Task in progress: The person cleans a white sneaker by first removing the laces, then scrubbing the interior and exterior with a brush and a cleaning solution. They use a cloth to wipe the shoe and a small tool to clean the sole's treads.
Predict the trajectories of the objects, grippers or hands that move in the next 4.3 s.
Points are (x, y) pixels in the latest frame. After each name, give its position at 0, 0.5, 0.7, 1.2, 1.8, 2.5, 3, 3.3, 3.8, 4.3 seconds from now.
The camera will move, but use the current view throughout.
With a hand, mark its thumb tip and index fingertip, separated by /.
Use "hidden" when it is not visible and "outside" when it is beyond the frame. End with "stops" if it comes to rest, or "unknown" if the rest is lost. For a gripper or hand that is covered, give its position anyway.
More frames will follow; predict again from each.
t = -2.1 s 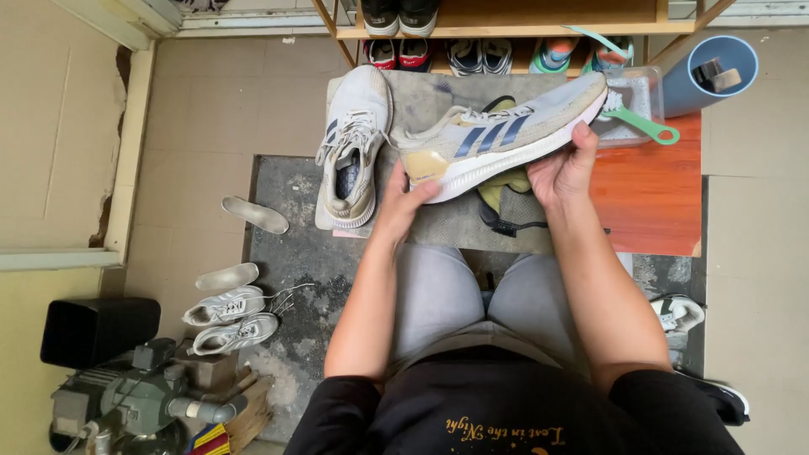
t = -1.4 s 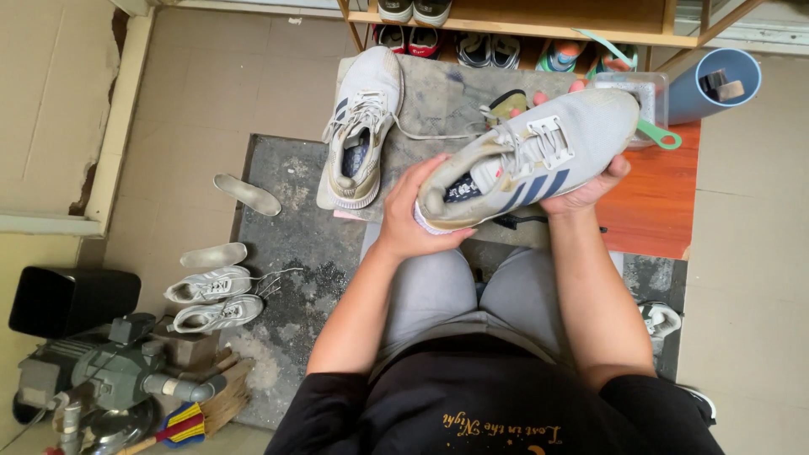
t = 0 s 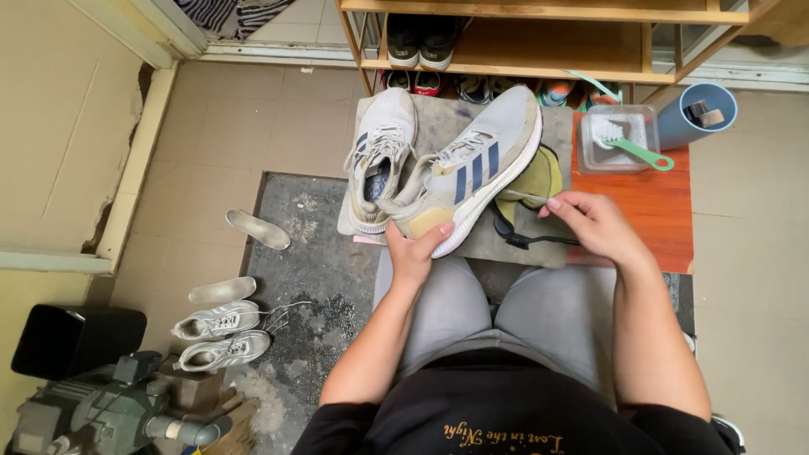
white sneaker with blue stripes (right shoe): (468, 171) (461, 157) (460, 157) (472, 154) (446, 160) (451, 168) stops
left hand: (453, 223)/(431, 202) (461, 221)/(411, 187) (465, 217)/(415, 183) (478, 203)/(433, 169) (462, 224)/(414, 187) (405, 205)/(407, 200) (438, 172)/(440, 166) (441, 181)/(409, 176) (447, 220)/(448, 211) (441, 213)/(441, 196)
right hand: (549, 202)/(542, 211) (491, 274)/(505, 279) (457, 290)/(472, 290) (422, 315)/(433, 314) (435, 311)/(446, 309) (481, 159)/(468, 164) (458, 185)/(425, 175) (444, 192)/(442, 177) (454, 202)/(452, 193) (459, 207)/(442, 199)

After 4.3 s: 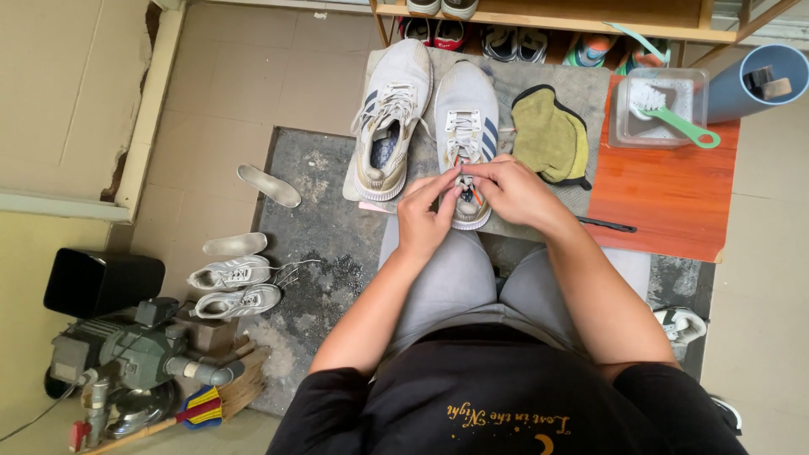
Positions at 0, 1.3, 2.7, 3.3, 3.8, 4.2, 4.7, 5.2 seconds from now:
white sneaker with blue stripes (right shoe): (466, 142) (466, 142) (466, 142) (466, 142) (469, 149) (426, 117) (390, 117) (392, 115)
white sneaker with blue stripes (left shoe): (393, 118) (393, 118) (393, 118) (393, 118) (391, 107) (223, 119) (144, 158) (366, 87)
left hand: (457, 188)/(458, 169) (478, 222)/(470, 202) (471, 217)/(469, 195) (409, 179)/(414, 165) (396, 183)/(376, 174) (275, 189)/(248, 204) (219, 225)/(194, 249) (371, 199)/(336, 199)
right hand: (477, 181)/(460, 172) (488, 216)/(478, 194) (486, 213)/(497, 201) (509, 209)/(515, 187) (461, 224)/(472, 206) (426, 197)/(437, 188) (380, 191)/(392, 174) (486, 174)/(518, 117)

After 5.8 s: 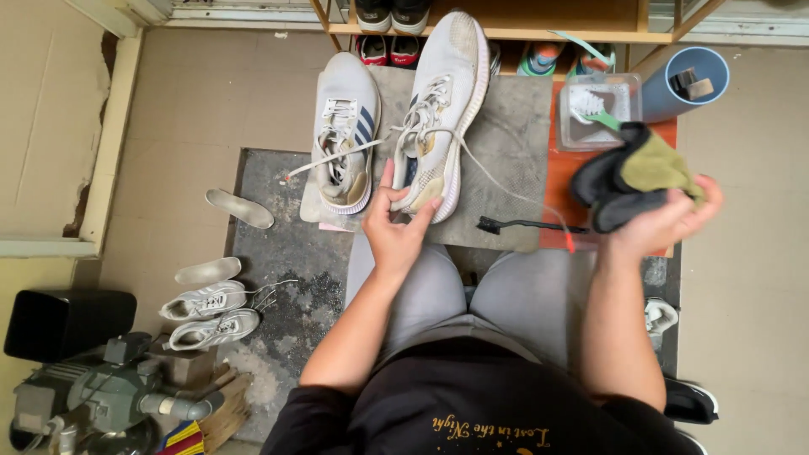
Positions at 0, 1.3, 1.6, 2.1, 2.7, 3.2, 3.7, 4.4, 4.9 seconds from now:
white sneaker with blue stripes (left shoe): (440, 116) (467, 131) stops
yellow-green cloth with black edging: (635, 174) (644, 194) stops
thin black long-handled brush: (531, 226) (567, 195) (589, 184) (501, 135) (595, 82) (500, 97) (534, 125) (495, 123) (549, 83)
left hand: (435, 200)/(407, 202) (434, 141)/(435, 114) (527, 129)/(535, 114) (456, 149)/(455, 108) (445, 160)/(434, 146) (438, 147)/(446, 126) (428, 149)/(427, 138) (431, 144)/(430, 134) (445, 148)/(442, 139)
right hand: (674, 191)/(693, 184) (590, 211)/(593, 214) (553, 199)/(564, 190) (482, 168)/(488, 143) (546, 111)/(556, 96) (485, 157)/(521, 80) (498, 166)/(509, 147) (486, 121)/(497, 134) (506, 121)/(544, 101)

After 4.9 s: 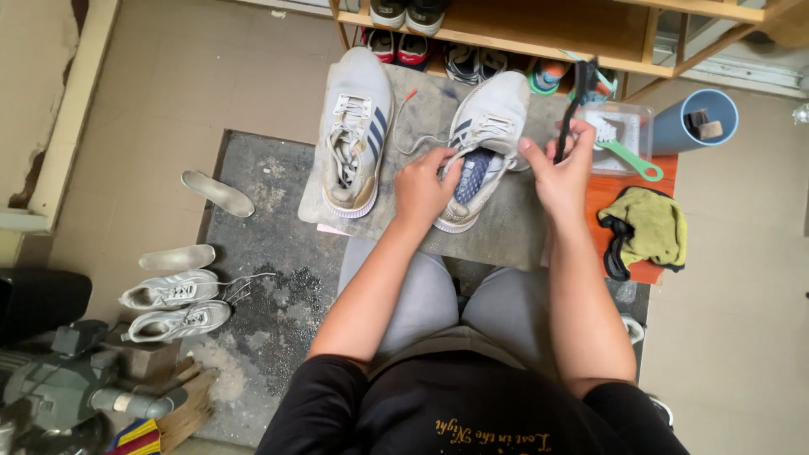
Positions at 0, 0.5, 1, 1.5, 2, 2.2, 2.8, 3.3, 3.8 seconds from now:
white sneaker with blue stripes (left shoe): (483, 147) (489, 146) (486, 146) (488, 142) (496, 162) (499, 165) (492, 163) stops
thin black long-handled brush: (571, 111) (634, 170) (631, 160) (658, 164) (647, 160) stops
wooden block brush with dark bristles: (703, 125) (703, 125) (703, 125) (703, 125) (695, 126) (693, 127) (768, 89) (602, 118) (603, 122)
left hand: (459, 163)/(456, 153) (474, 159)/(484, 120) (491, 163)/(493, 149) (488, 203)/(485, 181) (467, 216)/(468, 202) (475, 218)/(453, 170) (472, 221)/(441, 166) (471, 221)/(441, 174) (471, 221)/(441, 176)
right hand: (522, 142)/(561, 127) (634, 193)/(640, 186) (613, 181)/(619, 170) (668, 164)/(677, 163) (693, 124)/(723, 135) (686, 128)/(721, 132) (792, 87)/outside (597, 109)/(629, 98) (611, 118)/(639, 112)

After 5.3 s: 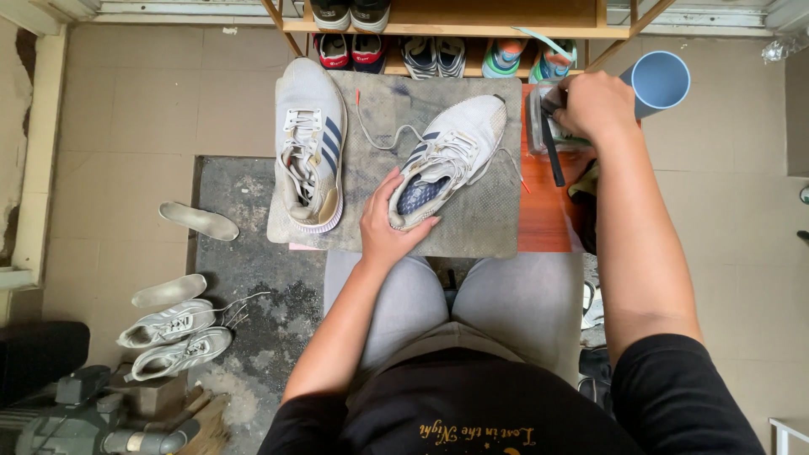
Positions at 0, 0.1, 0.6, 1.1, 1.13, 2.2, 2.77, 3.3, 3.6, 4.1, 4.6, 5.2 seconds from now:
white sneaker with blue stripes (left shoe): (449, 159) (450, 160) (450, 159) (449, 159) (450, 159) (445, 176) (442, 173) (446, 163) (445, 165) (445, 164) (445, 166) (451, 158)
wooden block brush with dark bristles: (556, 100) (556, 100) (563, 94) (601, 92) (601, 92) (450, 155) hidden hidden hidden hidden (427, 139) (525, 119)
left hand: (437, 219)/(400, 179) (438, 220)/(401, 179) (437, 216)/(399, 175) (436, 214)/(400, 175) (436, 214)/(400, 175) (446, 223)/(436, 208) (442, 216)/(427, 203) (436, 212)/(419, 197) (436, 211)/(419, 198) (435, 210)/(418, 195) (436, 211)/(418, 195) (455, 181)/(435, 180)
right hand: (564, 112)/(571, 106) (569, 112)/(570, 108) (567, 106)/(575, 78) (607, 101)/(631, 63) (607, 102)/(632, 65) (438, 161)/(431, 139) (439, 135)/(440, 117) (466, 95)/(479, 82) (434, 118)/(445, 104) (448, 88)/(464, 81) (411, 149)/(410, 131) (535, 92)/(539, 67)

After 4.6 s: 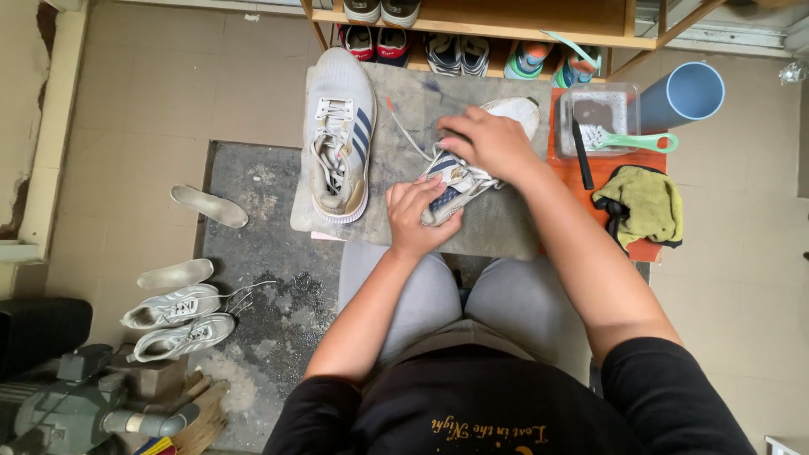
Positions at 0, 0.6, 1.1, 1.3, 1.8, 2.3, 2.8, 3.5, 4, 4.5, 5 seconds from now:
white sneaker with blue stripes (left shoe): (473, 162) (478, 155) (468, 155) (475, 152) (471, 155) (479, 155) (485, 161) (459, 142) (456, 147) (459, 141) (475, 154)
wooden block brush with dark bristles: (455, 134) (558, 119) (505, 128) (499, 140) (484, 168) (512, 164) (659, 90) (583, 101) (615, 98) (624, 66) (491, 136)
left hand: (460, 206)/(444, 189) (481, 178)/(461, 175) (452, 154)/(452, 156) (451, 158)/(453, 158) (456, 163)/(456, 160) (464, 168)/(464, 161) (465, 224)/(424, 163) (400, 166)/(407, 174) (402, 163)/(409, 158) (399, 164)/(406, 156) (439, 125)/(453, 132)
right hand: (440, 143)/(438, 125) (571, 92)/(577, 68) (489, 134)/(507, 110) (434, 225)/(453, 192) (473, 186)/(497, 158) (533, 136)/(523, 153) (666, 97)/(693, 53) (597, 114)/(614, 82) (611, 98)/(632, 64) (608, 89)/(640, 43) (481, 154)/(468, 111)

